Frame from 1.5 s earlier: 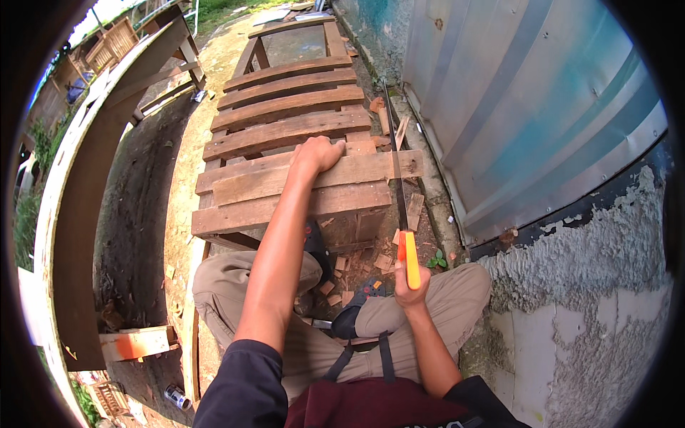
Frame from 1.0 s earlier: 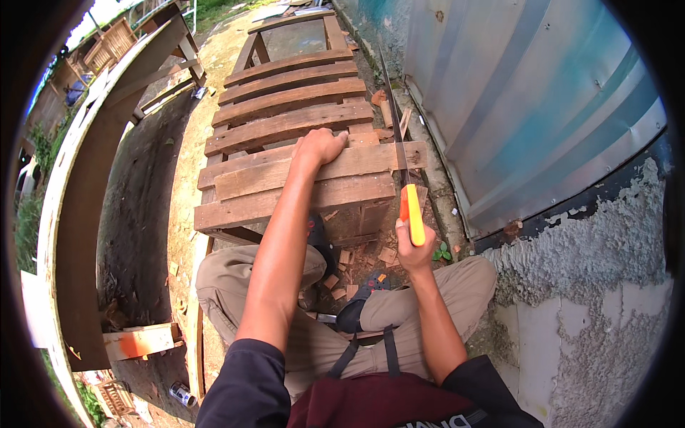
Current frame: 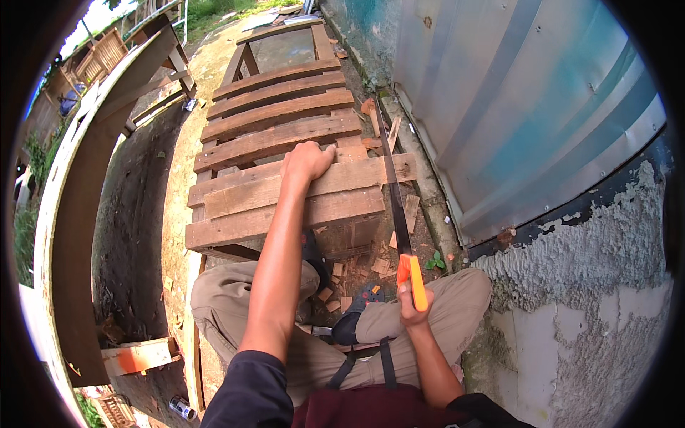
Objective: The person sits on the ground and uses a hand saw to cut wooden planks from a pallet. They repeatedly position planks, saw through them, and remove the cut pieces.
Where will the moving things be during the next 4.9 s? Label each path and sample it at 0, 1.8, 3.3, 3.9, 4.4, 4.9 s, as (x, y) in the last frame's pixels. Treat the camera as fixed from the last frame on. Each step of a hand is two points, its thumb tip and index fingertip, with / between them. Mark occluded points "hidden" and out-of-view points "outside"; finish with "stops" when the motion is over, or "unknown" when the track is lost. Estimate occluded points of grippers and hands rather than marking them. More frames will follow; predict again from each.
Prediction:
hand saw with orange-yellow handle: (401, 230) (401, 216) (391, 229) (393, 221) (385, 168) (395, 179)
right hand: (400, 284)/(398, 288) (400, 272)/(398, 279) (393, 285)/(393, 287) (393, 276)/(392, 278) (389, 230)/(388, 239) (393, 239)/(391, 248)

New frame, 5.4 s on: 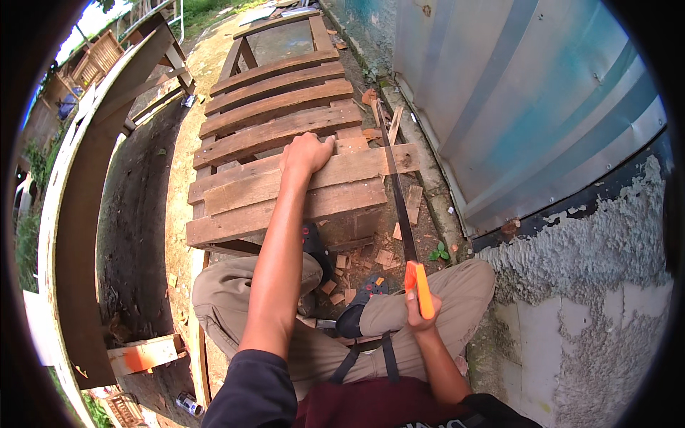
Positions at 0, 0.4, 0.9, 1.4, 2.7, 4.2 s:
hand saw with orange-yellow handle: (407, 235) (404, 244) (396, 193) (395, 168) (449, 234) (409, 264)
left hand: (334, 138)/(315, 143) (334, 137)/(316, 143) (337, 137)/(318, 141) (338, 135)/(320, 141) (372, 168)/(337, 144) (342, 138)/(327, 142)
right hand: (411, 291)/(409, 292) (403, 300)/(403, 300) (399, 250)/(400, 258) (399, 233)/(400, 242) (431, 318)/(448, 295) (407, 323)/(409, 323)

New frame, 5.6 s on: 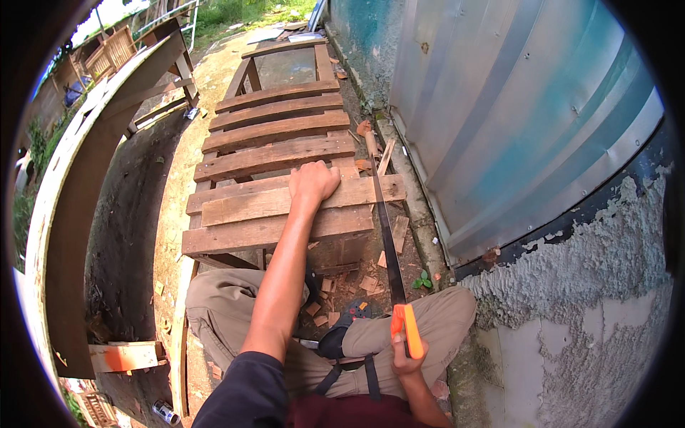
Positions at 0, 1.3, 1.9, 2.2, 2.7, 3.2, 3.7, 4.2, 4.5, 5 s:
hand saw with orange-yellow handle: (394, 274) (399, 243) (395, 260) (391, 239) (382, 215) (392, 210) (393, 239) (393, 275) (387, 219) (389, 195)
right hand: (396, 330)/(395, 336) (402, 295)/(402, 302) (395, 310)/(393, 316) (388, 294)/(387, 297) (383, 270)/(384, 278) (388, 266)/(388, 275) (393, 290)/(390, 300) (393, 327)/(390, 327) (386, 277)/(385, 285) (390, 261)/(389, 270)

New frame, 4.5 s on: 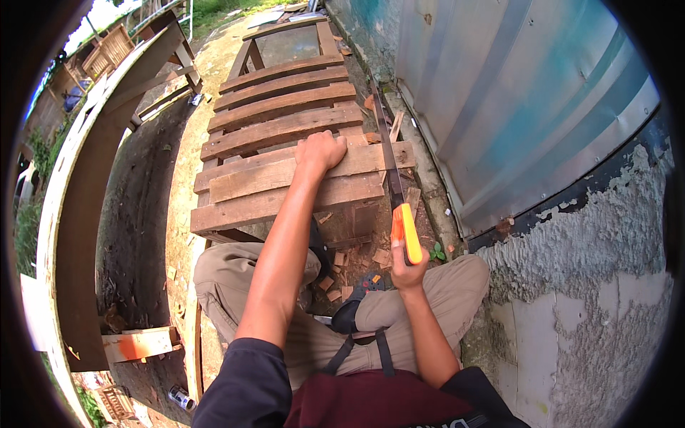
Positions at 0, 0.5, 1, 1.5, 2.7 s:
hand saw with orange-yellow handle: (395, 186) (396, 162) (400, 178) (402, 251) (407, 244)
right hand: (397, 247)/(396, 256) (400, 231)/(399, 240) (400, 235)/(398, 245) (407, 305)/(406, 305) (408, 296)/(405, 299)

